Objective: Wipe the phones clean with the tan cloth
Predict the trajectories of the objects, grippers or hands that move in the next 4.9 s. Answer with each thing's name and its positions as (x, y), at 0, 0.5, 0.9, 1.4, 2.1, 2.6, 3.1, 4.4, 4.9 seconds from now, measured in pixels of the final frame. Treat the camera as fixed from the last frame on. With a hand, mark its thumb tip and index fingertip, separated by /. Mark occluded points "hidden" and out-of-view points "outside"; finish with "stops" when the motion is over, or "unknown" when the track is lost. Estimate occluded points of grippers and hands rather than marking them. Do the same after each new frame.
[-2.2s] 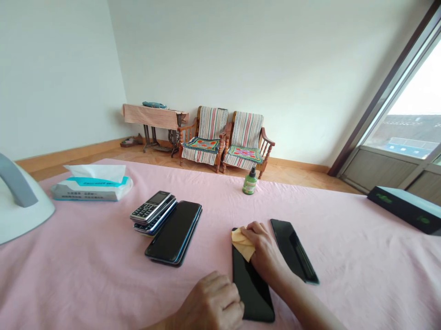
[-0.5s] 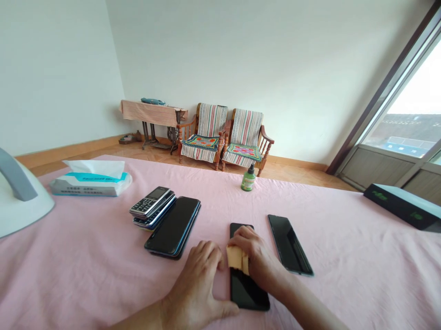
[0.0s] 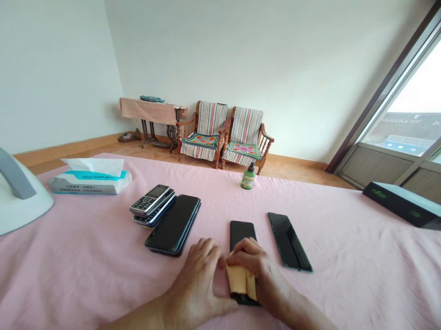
tan cloth: (240, 280) (263, 314) (262, 293) (261, 314) (263, 316) (265, 319) (269, 315) (255, 283) (253, 272)
left hand: (232, 308)/(225, 272) (233, 309)/(233, 262) (236, 318)/(238, 262) (235, 317)/(237, 262) (229, 316)/(237, 263) (232, 307)/(237, 260) (233, 311)/(237, 261) (235, 315)/(240, 269) (236, 317)/(239, 270)
right hand: (238, 271)/(225, 271) (254, 309)/(245, 292) (258, 283)/(246, 273) (250, 314)/(244, 291) outside/(244, 298) outside/(243, 305) outside/(245, 300) (249, 271)/(238, 268) (249, 263)/(240, 257)

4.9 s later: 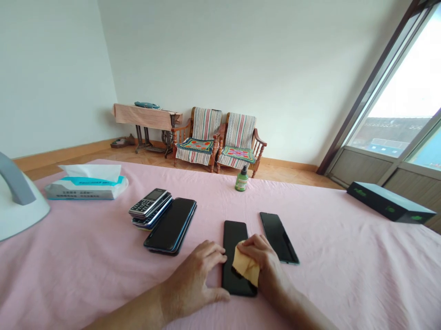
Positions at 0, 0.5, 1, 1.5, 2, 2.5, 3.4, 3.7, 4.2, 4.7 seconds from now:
tan cloth: (245, 266) (262, 281) (258, 259) (246, 259) (254, 227) (248, 239) (242, 248) (245, 241) (238, 247) (246, 243)
black smartphone: (235, 252) (237, 255) (234, 254) (226, 241) (228, 238) (231, 234) hidden hidden hidden hidden
left hand: (230, 306)/(233, 264) (225, 301)/(236, 266) (227, 300)/(237, 265) (220, 273)/(227, 265) (217, 255)/(218, 263) (216, 256)/(220, 261) unknown
right hand: (242, 258)/(233, 253) (248, 279)/(242, 271) (244, 255)/(238, 251) (236, 253)/(228, 246) (251, 226)/(244, 215) (242, 237)/(239, 223) (241, 244)/(239, 229) (242, 238)/(240, 229) (238, 244)/(237, 233) (244, 242)/(240, 231)

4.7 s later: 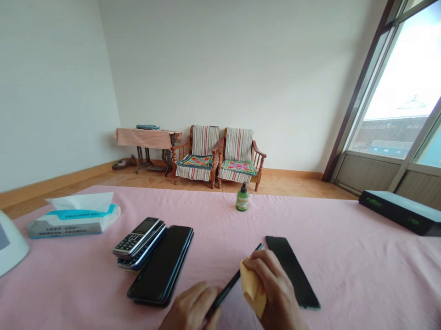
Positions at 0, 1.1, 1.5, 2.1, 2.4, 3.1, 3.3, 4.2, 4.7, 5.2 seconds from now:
tan cloth: (252, 286) (258, 275) (226, 311) (217, 322) (228, 312) (257, 277) (242, 299) (248, 296) (268, 265) (245, 293)
black smartphone: hidden (233, 278) (238, 265) (240, 268) (243, 265) (233, 284) (226, 287) (230, 286) (238, 278) (229, 285)
right hand: (250, 283)/(243, 270) (252, 277)/(247, 258) (232, 307)/(223, 280) (226, 314)/(213, 289) (233, 304)/(221, 279) (256, 274)/(247, 253) (245, 289)/(233, 265) (248, 294)/(240, 264) (263, 263)/(258, 245) (247, 288)/(236, 263)

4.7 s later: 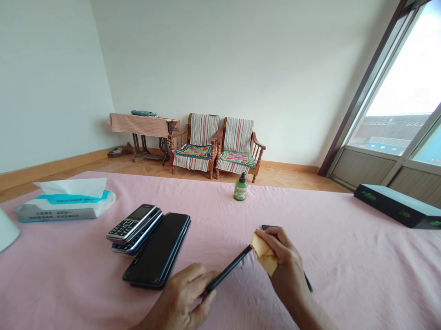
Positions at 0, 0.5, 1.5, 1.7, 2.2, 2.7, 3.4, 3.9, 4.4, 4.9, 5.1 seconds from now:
tan cloth: (264, 253) (240, 279) (256, 262) (254, 264) (212, 313) (269, 245) (272, 252) (266, 272) (265, 271) (266, 259) (265, 270)
black smartphone: (234, 265) (225, 271) (230, 270) (228, 270) (236, 257) (228, 263) (224, 265) (227, 263) stops
left hand: (212, 292)/(228, 279) (213, 289)/(226, 278) (213, 293)/(229, 280) (217, 292)/(226, 292) (219, 292)/(217, 304) (208, 284)/(206, 297) (197, 265)/(209, 246) (205, 265)/(214, 243) stops
right hand: (259, 250)/(255, 233) (243, 274)/(233, 250) (256, 257)/(248, 238) (249, 265)/(243, 243) (221, 302)/(206, 272) (261, 243)/(256, 230) (259, 252)/(263, 264) (257, 260)/(264, 277) (262, 268)/(269, 278) (262, 260)/(261, 266) (261, 265)/(263, 273)

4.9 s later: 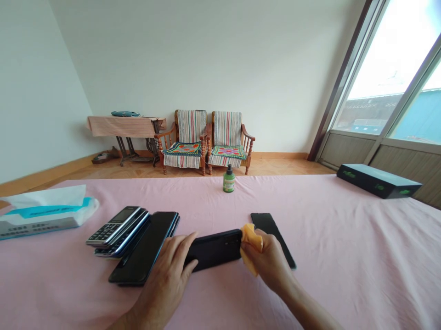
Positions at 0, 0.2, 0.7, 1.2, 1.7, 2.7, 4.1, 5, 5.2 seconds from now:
tan cloth: (251, 244) (250, 254) (249, 253) (250, 256) (253, 237) (262, 232) (242, 258) (228, 285) (252, 251)
black smartphone: (213, 250) (213, 251) (213, 251) (212, 253) (213, 253) (213, 245) (211, 251) (214, 268) (223, 257)
left hand: (193, 256)/(198, 235) (193, 256)/(199, 235) (193, 256)/(198, 234) (191, 257)/(196, 235) (192, 258)/(198, 236) (197, 259)/(196, 237) (207, 277)/(204, 239) (199, 278)/(210, 269) (201, 276)/(210, 270)
right hand: (247, 245)/(247, 251) (247, 250)/(248, 257) (246, 253)/(249, 259) (248, 257)/(251, 262) (245, 241)/(246, 246) (246, 227)/(246, 233) (224, 253)/(227, 260) (229, 267)/(224, 276) (246, 248)/(239, 239)

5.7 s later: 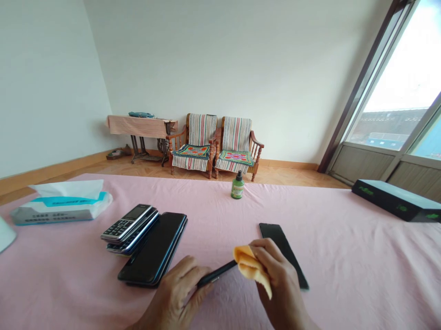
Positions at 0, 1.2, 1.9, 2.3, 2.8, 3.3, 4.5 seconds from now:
tan cloth: (252, 267) (259, 266) (271, 253) (273, 254) (263, 269) (259, 267) (260, 262)
right hand: (254, 263)/(242, 256) (266, 264)/(253, 259) (276, 259)/(263, 241) (277, 257)/(263, 241) (266, 265)/(249, 247) (267, 265)/(247, 241) (270, 262)/(250, 238)

